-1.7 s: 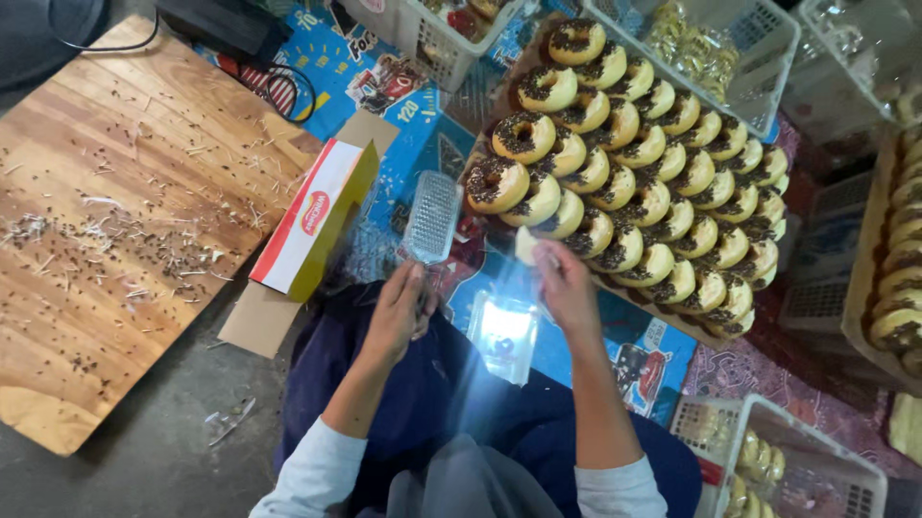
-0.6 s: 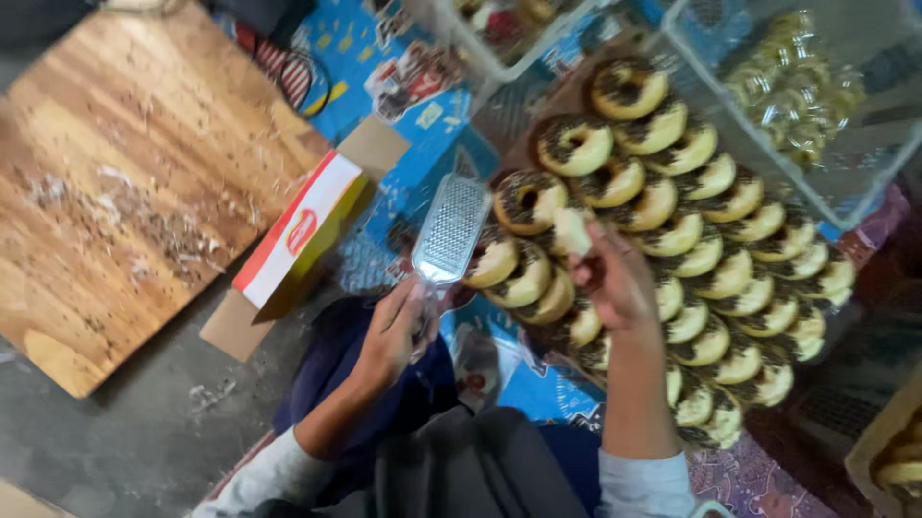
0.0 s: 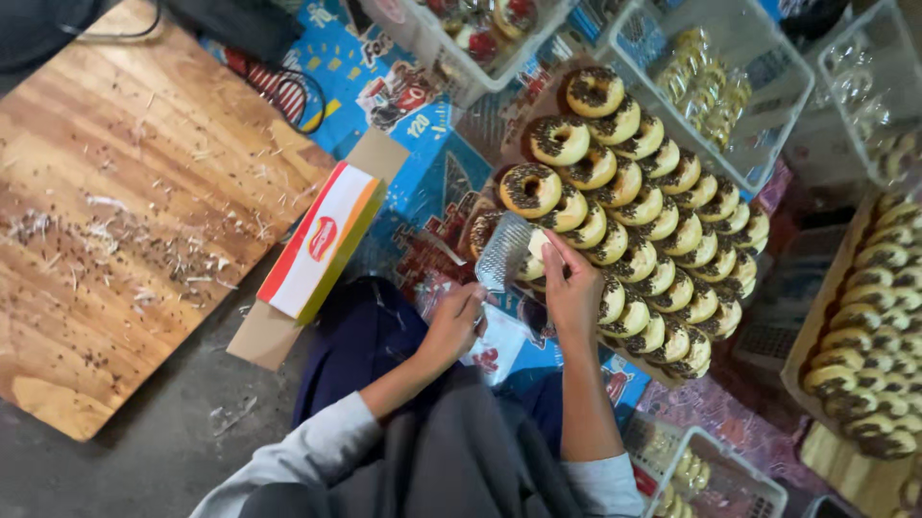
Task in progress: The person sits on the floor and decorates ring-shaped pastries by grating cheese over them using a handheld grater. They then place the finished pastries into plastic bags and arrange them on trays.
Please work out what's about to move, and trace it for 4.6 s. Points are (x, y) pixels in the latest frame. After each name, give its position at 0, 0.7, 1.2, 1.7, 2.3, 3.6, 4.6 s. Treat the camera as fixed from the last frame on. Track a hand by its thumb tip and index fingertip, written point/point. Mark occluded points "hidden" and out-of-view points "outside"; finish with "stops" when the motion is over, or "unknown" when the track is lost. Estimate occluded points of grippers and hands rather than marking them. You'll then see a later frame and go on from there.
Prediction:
metal handheld grater: (503, 252) (520, 251) (516, 255) (499, 281) (510, 273) (511, 323) (543, 291)
small piece of cheese: (540, 245) (538, 247) (535, 238) (555, 232) (535, 234) (560, 241) (565, 254)
left hand: (480, 291)/(492, 304) (503, 287)/(510, 302) (502, 292)/(507, 308) (474, 316)/(483, 336) (492, 306)/(499, 325) (486, 351)/(494, 370) (524, 325)/(528, 342)
right hand: (546, 248)/(548, 234) (535, 245)/(548, 243) (532, 235)/(547, 235) (560, 225)/(566, 233) (533, 231)/(551, 230) (559, 248)/(568, 234) (568, 261)/(573, 247)

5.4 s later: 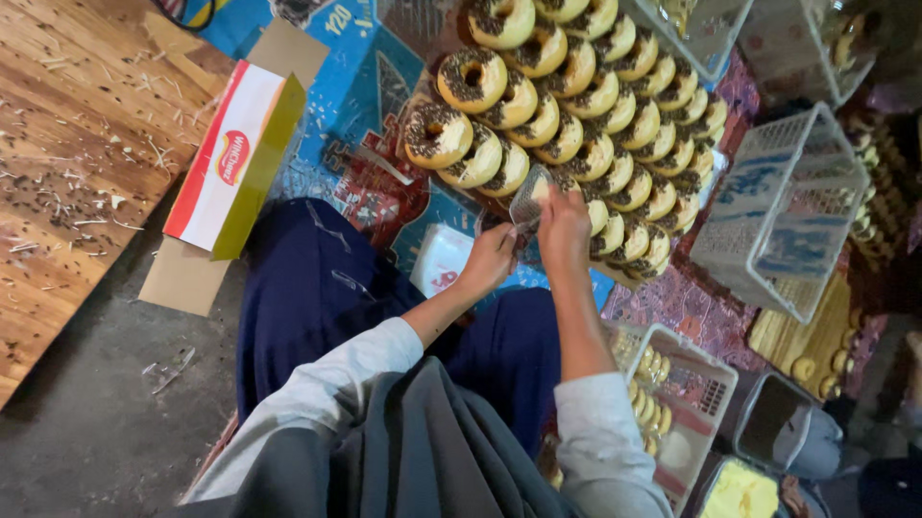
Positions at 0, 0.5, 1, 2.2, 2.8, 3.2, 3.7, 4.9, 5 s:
metal handheld grater: (529, 199) (517, 246) (552, 212) (565, 241) (596, 243) (590, 247) (592, 279) (613, 275) (626, 266)
small piece of cheese: (540, 190) (562, 178) (565, 205) (580, 210) (615, 240) (600, 230) (645, 240) (658, 250) (656, 257)
left hand: (516, 227)/(520, 245) (492, 274)/(497, 294) (541, 238)/(542, 255) (551, 272)/(551, 288) (578, 267)/(576, 285) (578, 272)/(576, 288) (567, 304)/(563, 322) (591, 299)/(588, 314) (606, 287)/(604, 305)
right hand: (543, 201)/(549, 182) (565, 182)/(566, 179) (569, 214)/(573, 195) (584, 215)/(586, 201) (618, 249)/(624, 231) (601, 236)/(606, 223) (649, 246)/(654, 234) (663, 259)/(671, 248) (659, 266)/(666, 253)

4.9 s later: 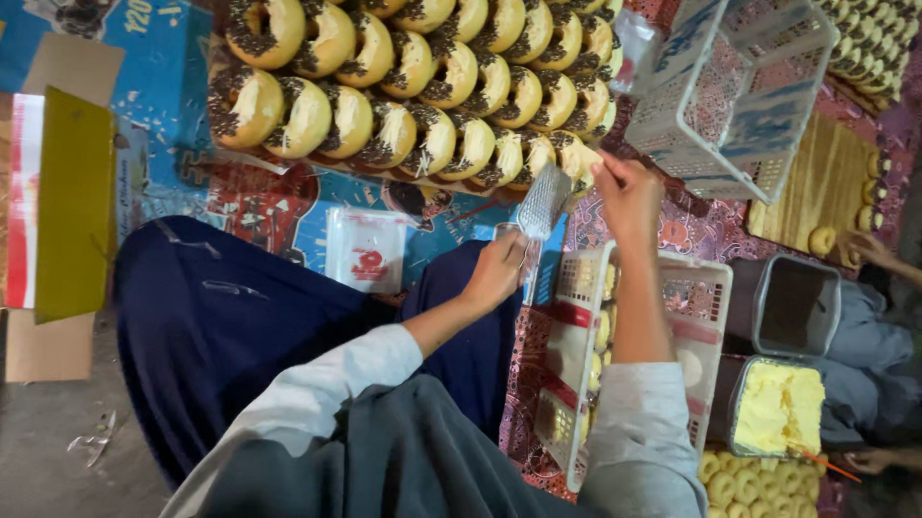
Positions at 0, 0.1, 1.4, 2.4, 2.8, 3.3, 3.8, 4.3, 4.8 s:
metal handheld grater: (543, 201) (554, 188) (575, 193) (498, 225) (320, 65) (327, 54) (343, 97) (363, 64) (370, 81)
small piece of cheese: (588, 158) (586, 167) (587, 189) (596, 145) (345, 34) (328, 44) (326, 27) (383, 32) (371, 51)
left hand: (526, 235)/(530, 253) (539, 218)/(544, 238) (562, 224)/(565, 238) (464, 263)/(471, 286) (319, 124)/(341, 147) (336, 107)/(353, 123) (340, 147)/(358, 159) (363, 112)/(378, 136) (377, 124)/(391, 144)
right hand: (595, 167)/(602, 152) (592, 176)/(596, 159) (595, 199)/(595, 184) (607, 152)/(603, 145) (365, 52)/(361, 29) (335, 48)/(326, 31) (329, 18)/(328, 6) (392, 41)/(389, 29) (372, 44)/(366, 33)

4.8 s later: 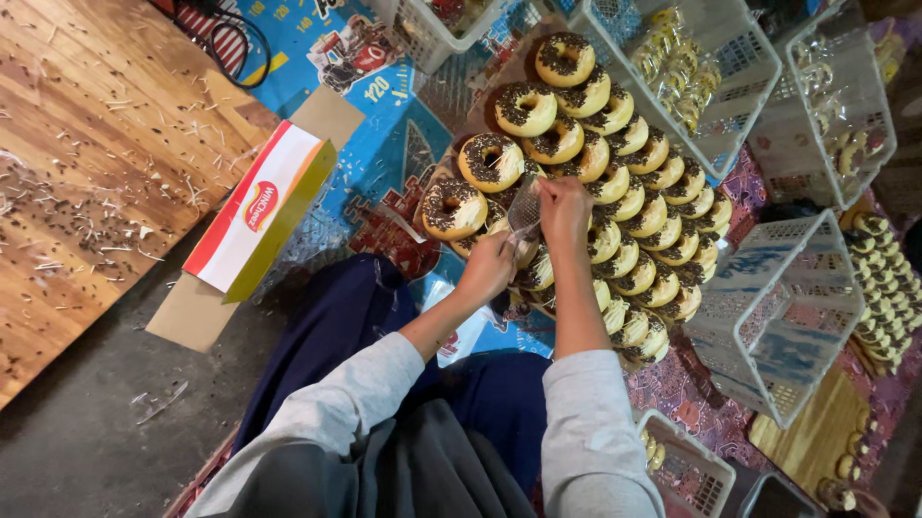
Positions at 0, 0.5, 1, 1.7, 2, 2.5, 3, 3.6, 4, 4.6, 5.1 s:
metal handheld grater: (524, 206) (524, 241) (519, 214) (552, 224) (546, 214) (531, 263) (542, 228) (544, 239) (548, 233) (509, 205) (505, 201)
small piece of cheese: (536, 186) (562, 186) (533, 192) (571, 212) (555, 208) (568, 197) (551, 216) (554, 225) (559, 221) (517, 186) hidden
left hand: (515, 238)/(516, 256) (500, 268)/(501, 290) (507, 242)/(509, 264) (534, 249)/(536, 268) (535, 247)/(537, 262) (508, 289)/(509, 306) (527, 258)/(527, 272) (527, 269)/(530, 283) (530, 265)/(533, 267) (494, 248)/(496, 249) (491, 241)/(492, 244)
right hand: (539, 182)/(539, 173) (568, 192)/(571, 184) (535, 197)/(536, 187) (577, 218)/(578, 207) (558, 212)/(562, 203) (569, 200)/(571, 193) (554, 222)/(556, 214) (557, 230)/(557, 223) (563, 221)/(565, 215) (524, 192)/(525, 180) (517, 183)/(518, 175)

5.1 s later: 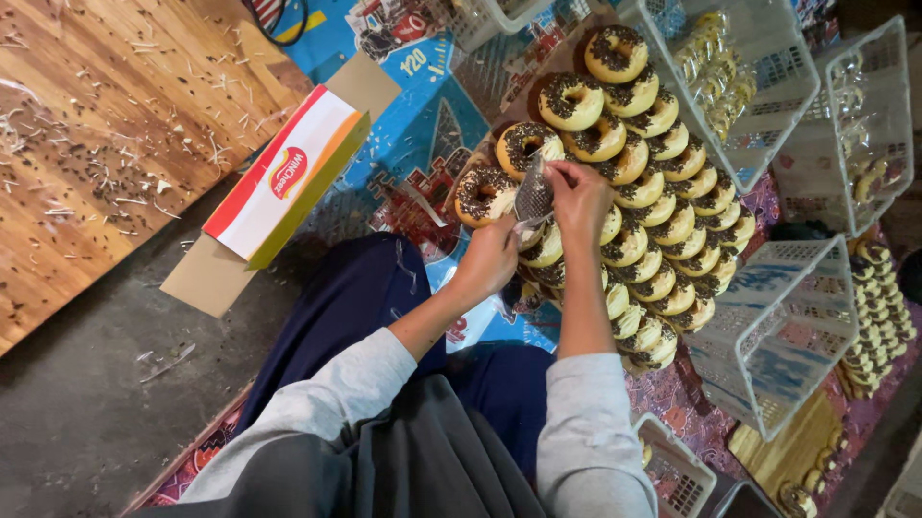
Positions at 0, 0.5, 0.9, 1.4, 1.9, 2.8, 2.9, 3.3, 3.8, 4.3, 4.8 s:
metal handheld grater: (534, 191) (545, 199) (574, 224) (552, 222) (558, 222) (536, 190) (535, 188) (402, 140) (46, 131) (53, 181) (141, 193)
red, white and yellow cardboard cheese box: (290, 173) (290, 173) (290, 173) (290, 173) (290, 173) (290, 173) (290, 173) (290, 173) (297, 167) (286, 168) (318, 170)
left hand: (515, 231)/(515, 234) (528, 245)/(533, 244) (552, 275)/(547, 271) (533, 259)/(531, 261) (538, 267)/(535, 268) (512, 235)/(513, 235) (510, 235)/(513, 233) (372, 205)/(387, 205) (73, 189)/(59, 170) (79, 229)/(79, 235) (152, 243)/(174, 249)
right hand: (547, 174)/(549, 166) (568, 177)/(571, 168) (591, 207)/(594, 200) (572, 204)/(574, 196) (578, 202)/(581, 190) (557, 171)/(557, 164) (560, 168)/(560, 161) (426, 101)/(423, 89) (307, 136)/(311, 122) (308, 146)/(294, 126) (287, 196)/(289, 187)

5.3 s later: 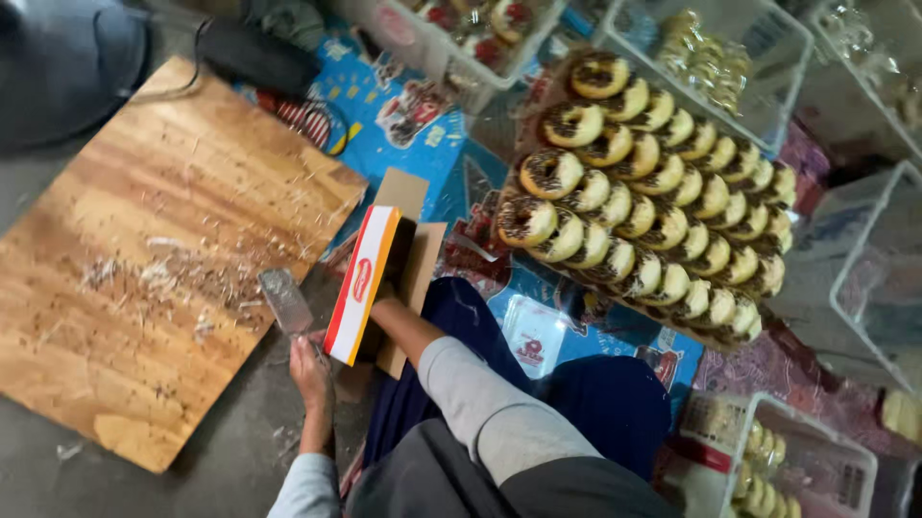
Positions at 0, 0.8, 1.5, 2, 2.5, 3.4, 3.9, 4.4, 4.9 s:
metal handheld grater: (285, 301) (306, 279) (393, 226) (313, 264) (592, 294) (628, 236) (625, 283) (632, 240) (660, 273)
red, white and yellow cardboard cheese box: (363, 281) (390, 275) stops
large square block of cheese: hidden (529, 287) (440, 275) (384, 298) (676, 308) (658, 234) (656, 223) (660, 236) (711, 229)
left hand: (295, 321)/(318, 318) (329, 308)/(326, 309) (438, 288)/(419, 266) (385, 310)/(360, 293) (550, 325)/(553, 319) (627, 267)/(629, 272) (609, 311)/(611, 320) (627, 268)/(631, 271) (642, 304)/(643, 313)
right hand: (350, 300)/(351, 295) (540, 287)/(522, 262) (571, 179)/(569, 158) (411, 249)/(400, 226) (676, 302)/(673, 291) (651, 226)/(681, 187) (649, 215)/(681, 181) (653, 229)/(682, 192) (702, 219)/(737, 183)

